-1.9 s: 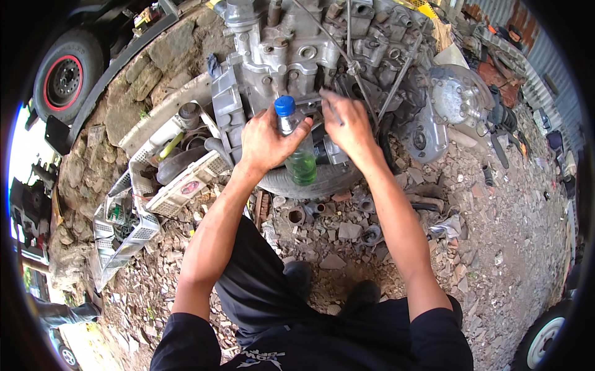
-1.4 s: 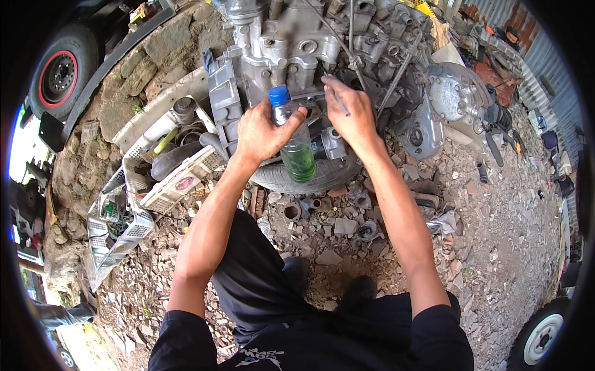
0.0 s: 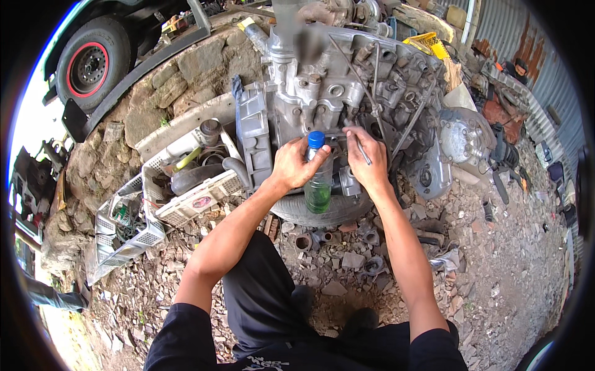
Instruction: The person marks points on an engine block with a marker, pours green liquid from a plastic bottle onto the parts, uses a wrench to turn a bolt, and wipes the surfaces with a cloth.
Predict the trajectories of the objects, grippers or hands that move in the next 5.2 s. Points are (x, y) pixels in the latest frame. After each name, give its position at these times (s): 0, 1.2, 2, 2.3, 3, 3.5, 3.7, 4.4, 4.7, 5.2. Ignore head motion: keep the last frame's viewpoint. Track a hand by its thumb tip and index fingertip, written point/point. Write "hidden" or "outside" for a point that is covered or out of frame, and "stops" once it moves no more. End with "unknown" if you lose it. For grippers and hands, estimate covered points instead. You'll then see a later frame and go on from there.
thin gray pen-like marker tool: (361, 149) (364, 146) (356, 141) (352, 150) (345, 151) (351, 151) (355, 139) (357, 147) (362, 144) (355, 146)
right hand: (349, 137)/(346, 132) (350, 131)/(347, 128) (347, 128)/(346, 127) (347, 137)/(345, 135) (339, 144)/(340, 139) (344, 140)/(344, 134) (348, 128)/(348, 123) (353, 131)/(353, 123) (349, 127)/(349, 126) (349, 134)/(351, 126)

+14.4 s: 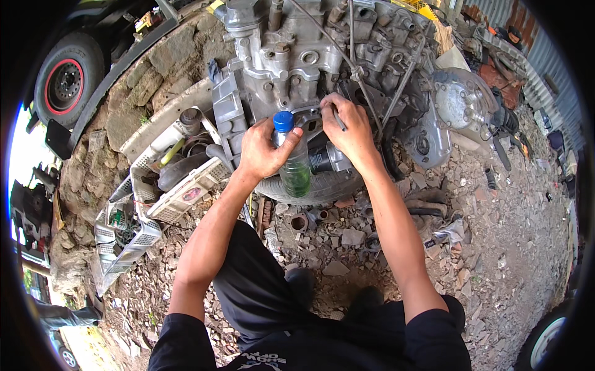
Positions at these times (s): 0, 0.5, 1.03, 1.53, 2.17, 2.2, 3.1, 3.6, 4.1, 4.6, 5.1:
clear plastic bottle with blue cap: (292, 158) (294, 158) (290, 158) (290, 159) (290, 158) (290, 156) (290, 160) (295, 157) (309, 153) (365, 158) (373, 134)
thin gray pen-like marker tool: (337, 116) (330, 124) (340, 126) (344, 117) (352, 120) (357, 117) (345, 120) (339, 110) hidden hidden hidden
left hand: (301, 133)/(282, 133) (302, 130)/(282, 132) (294, 131)/(278, 132) (294, 130)/(281, 129) (297, 130)/(280, 131) (295, 131)/(278, 132) (297, 134)/(281, 133) (298, 127)/(283, 130) (294, 106)/(293, 128) (334, 138)/(329, 146) (321, 136)/(322, 146)
right hand: (326, 108)/(326, 104) (325, 113)/(322, 109) (333, 112)/(334, 104) (334, 105)/(334, 101) (343, 101)/(338, 98) (345, 97)/(341, 94) (334, 100)/(332, 90) (329, 94)/(327, 87) (295, 165)/(317, 147) (343, 144)/(375, 155) (348, 107)/(370, 117)

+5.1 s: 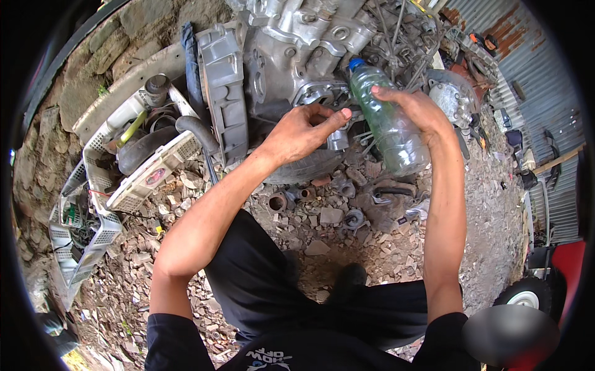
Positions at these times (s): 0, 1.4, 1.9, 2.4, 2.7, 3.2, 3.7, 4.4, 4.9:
clear plastic bottle with blue cap: (388, 119) (383, 102) (326, 138) (325, 124) (328, 127) (331, 127) (326, 131) (319, 180) (335, 184)
thin gray pen-like marker tool: hidden hidden hidden (370, 105) (353, 98) (349, 97) (356, 95) stops
left hand: (347, 114)/(328, 124) (351, 110)/(331, 121) (344, 120)/(310, 101) (328, 105)/(292, 81) (320, 111)/(289, 86) (315, 114)/(292, 95) (317, 121)/(294, 98) (324, 187)/(309, 163) (353, 182)/(334, 168)
right hand: (375, 90)/(380, 102) (371, 68)/(372, 82) (317, 148)/(328, 122) (359, 84)/(351, 81) (347, 81)/(346, 72) (340, 81)/(336, 74) (345, 80)/(343, 71) (344, 81)/(341, 71) (347, 86)/(341, 75)

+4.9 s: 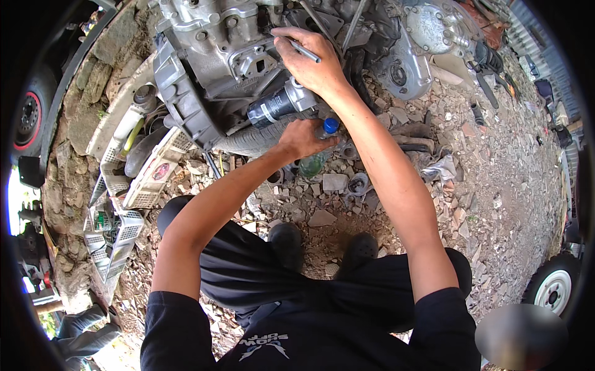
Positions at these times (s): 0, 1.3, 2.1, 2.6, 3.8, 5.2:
thin gray pen-like marker tool: (300, 49) (305, 50) (284, 41) (285, 47) (288, 43) (286, 37)
left hand: (340, 144)/(322, 131) (285, 79)/(274, 87) (245, 44)/(237, 10) (243, 45)/(238, 10) (245, 49)/(236, 14) (209, 42)/(200, 34)
right hand: (277, 41)/(274, 32) (286, 37)/(289, 29) (266, 34)/(265, 29) (268, 31)/(270, 22) (272, 26)/(275, 18) (269, 28)/(269, 29)

